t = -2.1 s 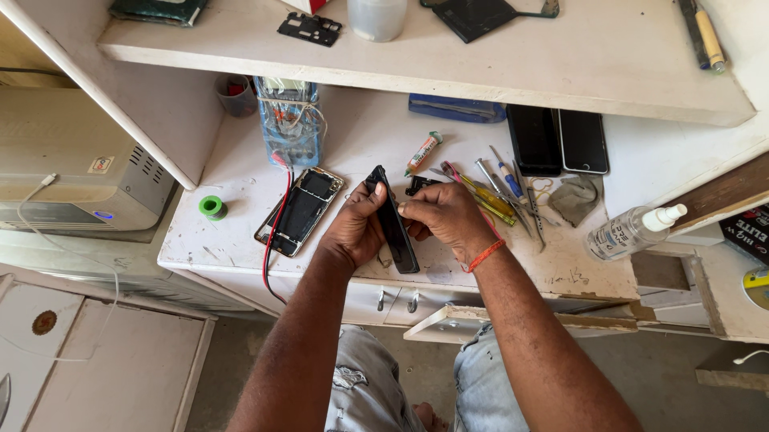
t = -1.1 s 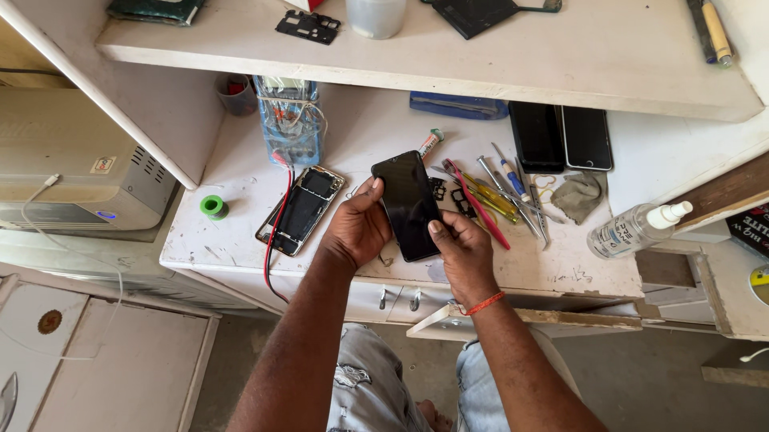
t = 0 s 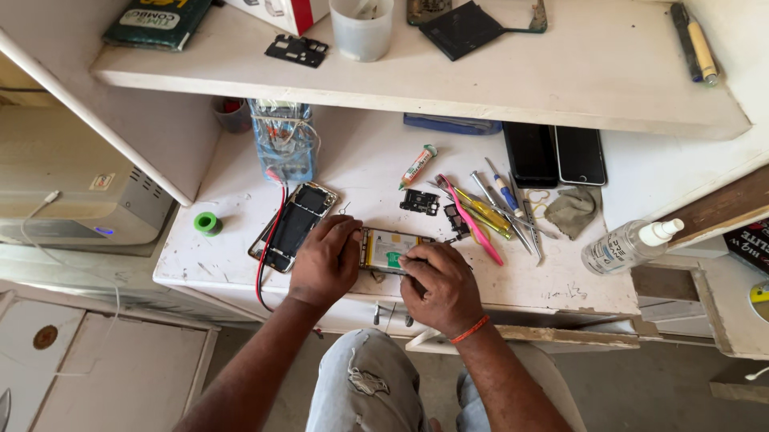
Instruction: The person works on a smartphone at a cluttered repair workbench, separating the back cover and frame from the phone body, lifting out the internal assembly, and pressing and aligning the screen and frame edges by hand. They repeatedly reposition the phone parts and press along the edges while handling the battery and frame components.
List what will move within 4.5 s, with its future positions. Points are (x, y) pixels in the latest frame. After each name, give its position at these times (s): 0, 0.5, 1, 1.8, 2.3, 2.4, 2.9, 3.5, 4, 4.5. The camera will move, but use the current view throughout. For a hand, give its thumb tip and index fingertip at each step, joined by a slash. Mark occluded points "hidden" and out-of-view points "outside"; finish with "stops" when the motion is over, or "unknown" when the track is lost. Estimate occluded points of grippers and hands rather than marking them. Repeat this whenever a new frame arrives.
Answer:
left hand: (354, 236)/(357, 226) (357, 243)/(362, 225) (438, 280)/(450, 249) (381, 173)/(365, 146) (336, 243)/(339, 222) (338, 247)/(339, 224) (347, 253)/(343, 236) (342, 254)/(341, 245) (343, 255)/(341, 245) (349, 263)/(343, 242)
right hand: (408, 276)/(403, 262) (395, 274)/(394, 256) (377, 293)/(373, 246) (367, 287)/(378, 239) (368, 285)/(380, 237) (369, 287)/(381, 238) (386, 274)/(391, 247) (433, 219)/(435, 195) (434, 218)/(441, 199) (444, 203)/(446, 196)

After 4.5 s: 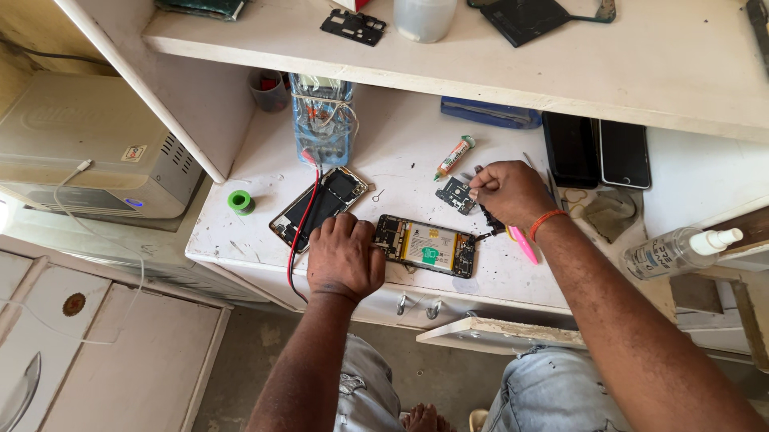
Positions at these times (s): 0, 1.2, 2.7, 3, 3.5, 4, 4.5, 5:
small black plastic motherboard cover: (458, 196) (403, 230) (398, 237) (397, 237) (400, 233) (406, 223) stops
right hand: (473, 196)/(475, 189) (417, 236)/(420, 232) (417, 248)/(415, 240) (418, 256)/(421, 217) (411, 263)/(417, 219) (410, 245)/(409, 219) (400, 242)/(403, 214) (399, 242)/(402, 218)

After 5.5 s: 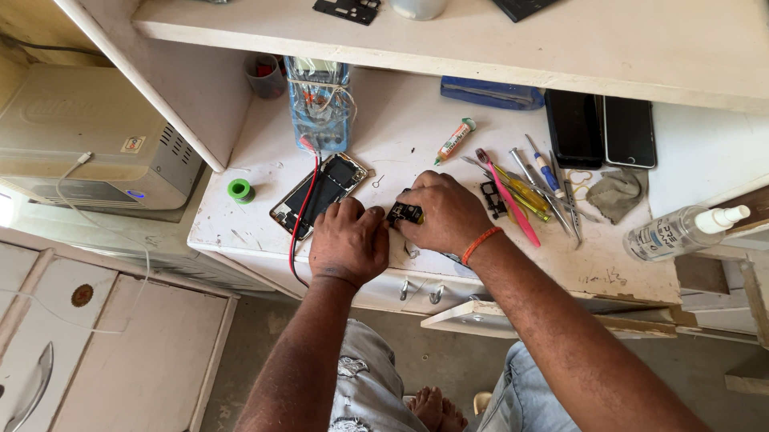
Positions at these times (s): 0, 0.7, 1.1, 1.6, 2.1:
left hand: (381, 228)/(381, 216) (381, 239)/(389, 214) (384, 239)/(389, 215) (395, 230)/(388, 218) (396, 219)/(386, 218)
right hand: (400, 228)/(400, 204) (409, 223)/(406, 194) (427, 215)/(413, 188) (421, 213)/(414, 192) (415, 213)/(412, 196)

